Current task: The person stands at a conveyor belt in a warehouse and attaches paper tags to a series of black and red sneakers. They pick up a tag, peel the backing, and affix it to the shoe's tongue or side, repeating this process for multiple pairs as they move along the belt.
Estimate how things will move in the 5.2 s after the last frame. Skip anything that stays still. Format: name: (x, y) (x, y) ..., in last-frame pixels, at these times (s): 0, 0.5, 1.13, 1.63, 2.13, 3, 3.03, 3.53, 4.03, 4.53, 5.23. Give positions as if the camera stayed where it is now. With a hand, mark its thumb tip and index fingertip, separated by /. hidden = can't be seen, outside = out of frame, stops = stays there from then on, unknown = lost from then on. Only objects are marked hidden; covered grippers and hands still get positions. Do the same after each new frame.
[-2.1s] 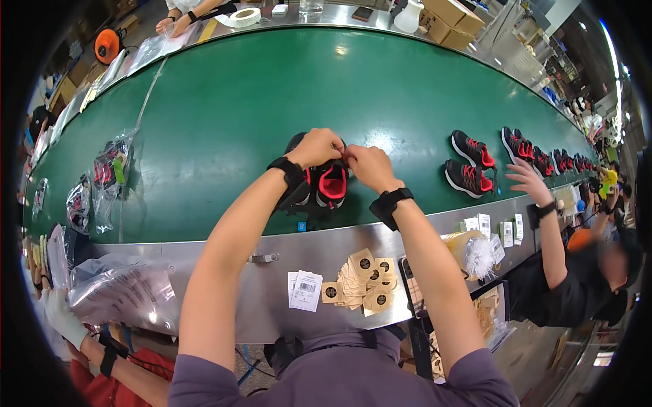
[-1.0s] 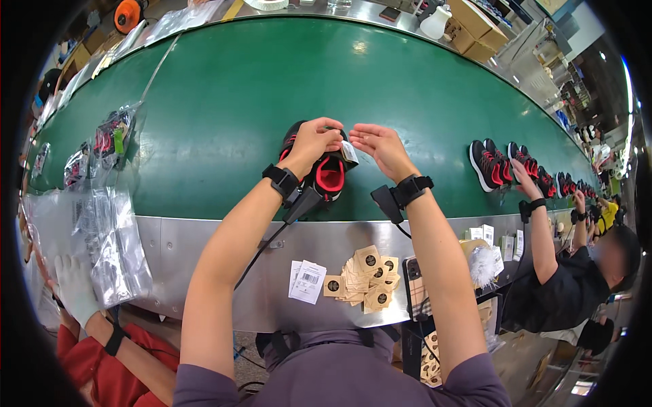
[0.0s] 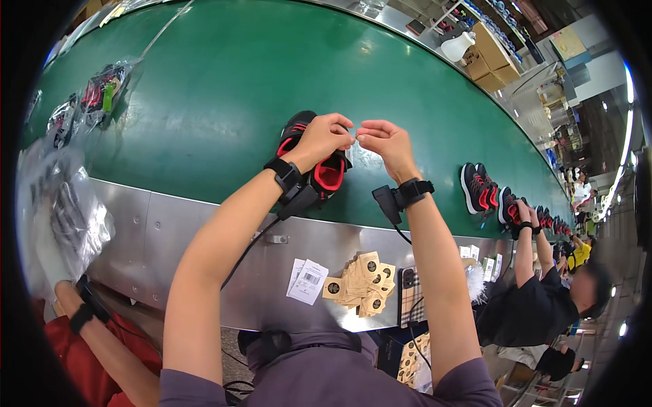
bunch of paper hang tags: (349, 156) (341, 156) (331, 156) (322, 156) (322, 156) (322, 156) (322, 156) hidden hidden hidden hidden
bunch of paper hang tags: (310, 281) (310, 281) (310, 281) (310, 281) (311, 278) (380, 315) (385, 314) (457, 302) (448, 301) (433, 301) (402, 258)
left hand: (352, 138)/(350, 127) (344, 142)/(344, 127) (328, 142)/(332, 126) (324, 250)/(299, 248) (311, 272)/(294, 266) (379, 302)/(379, 291) (383, 299)/(383, 288) (453, 307)/(460, 302) (445, 293)/(449, 273) (432, 293)/(427, 283) (412, 293)/(418, 290)
right hand: (361, 137)/(362, 124) (351, 138)/(353, 127) (332, 141)/(334, 134) (416, 392)/(418, 362) (372, 263)/(383, 259) (420, 319)/(423, 318) (429, 317)/(432, 316) (471, 303)/(477, 300) (467, 313)/(468, 303) (436, 301)/(459, 283) (437, 267)/(435, 262)

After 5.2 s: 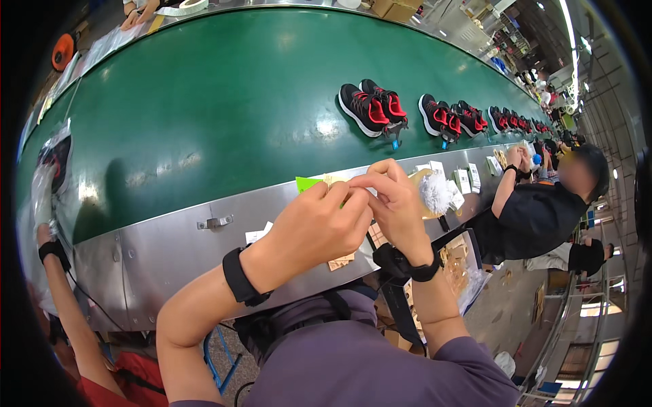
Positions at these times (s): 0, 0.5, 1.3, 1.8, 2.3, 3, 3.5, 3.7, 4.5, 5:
black and red sneaker pair: (372, 108) (377, 106) (274, 120) (268, 136) (263, 135) (216, 139) stops
bunch of paper hang tags: (314, 185) (398, 251) (321, 145) (294, 110) (292, 120) (277, 117) (270, 122) (266, 121) (247, 127) (247, 127)
left hand: (345, 217)/(348, 212) (368, 120)/(354, 117) (289, 153)/(284, 142) (280, 114)/(282, 116) (278, 112)/(277, 111) (264, 97)/(267, 94) (263, 103)/(258, 92) (261, 105)/(254, 96) (259, 124)/(244, 105) (288, 240)/(268, 230)
right hand: (361, 183)/(358, 179) (391, 225)/(382, 223) (314, 108)/(308, 108) (298, 110)/(294, 109) (286, 109)/(283, 109) (282, 93)/(276, 92) (268, 95)/(267, 94) (265, 96)/(264, 95) (264, 120)/(270, 108) (310, 265)/(315, 244)

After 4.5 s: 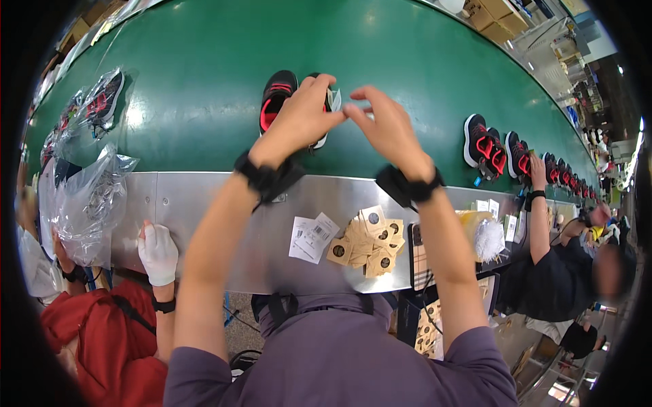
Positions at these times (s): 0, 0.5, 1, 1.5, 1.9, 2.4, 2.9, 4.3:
bunch of paper hang tags: (320, 234) (328, 233) (335, 244) (378, 254) stops
left hand: (343, 109)/(330, 82) (333, 233)/(317, 218) (333, 230)/(332, 237) (371, 254)/(366, 246) (375, 255)/(369, 247) (376, 251)/(372, 239) (377, 251)/(372, 239) (375, 261)/(375, 248)
right hand: (350, 107)/(359, 96) (348, 266)/(360, 248) (372, 258)/(376, 247) (417, 255)/(413, 247) (503, 244)/(507, 240) (544, 280)/(544, 280) (394, 270)/(391, 266) (391, 258)/(399, 240)

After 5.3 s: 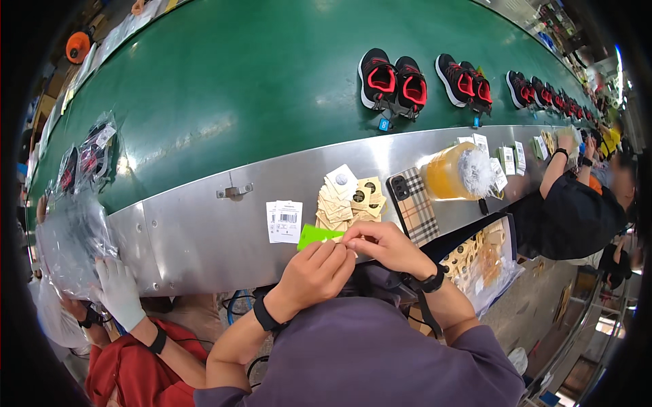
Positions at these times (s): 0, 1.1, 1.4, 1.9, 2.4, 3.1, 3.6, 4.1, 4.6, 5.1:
bunch of paper hang tags: (320, 237) (322, 279) (314, 281) stops
left hand: (345, 260)/(349, 251) (313, 284)/(320, 262) (305, 281)/(314, 256) (303, 265)/(316, 246) stops
right hand: (350, 243)/(345, 239) (305, 250)/(300, 251) (298, 257)/(290, 254) (295, 251)/(292, 253) stops

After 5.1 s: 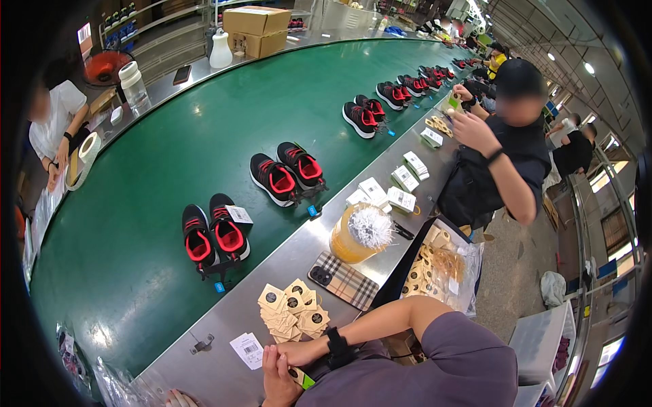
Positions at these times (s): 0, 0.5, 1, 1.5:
left hand: (289, 369)/(283, 353) (287, 369)/(276, 353) (284, 368)/(273, 353) (283, 372)/(269, 357)

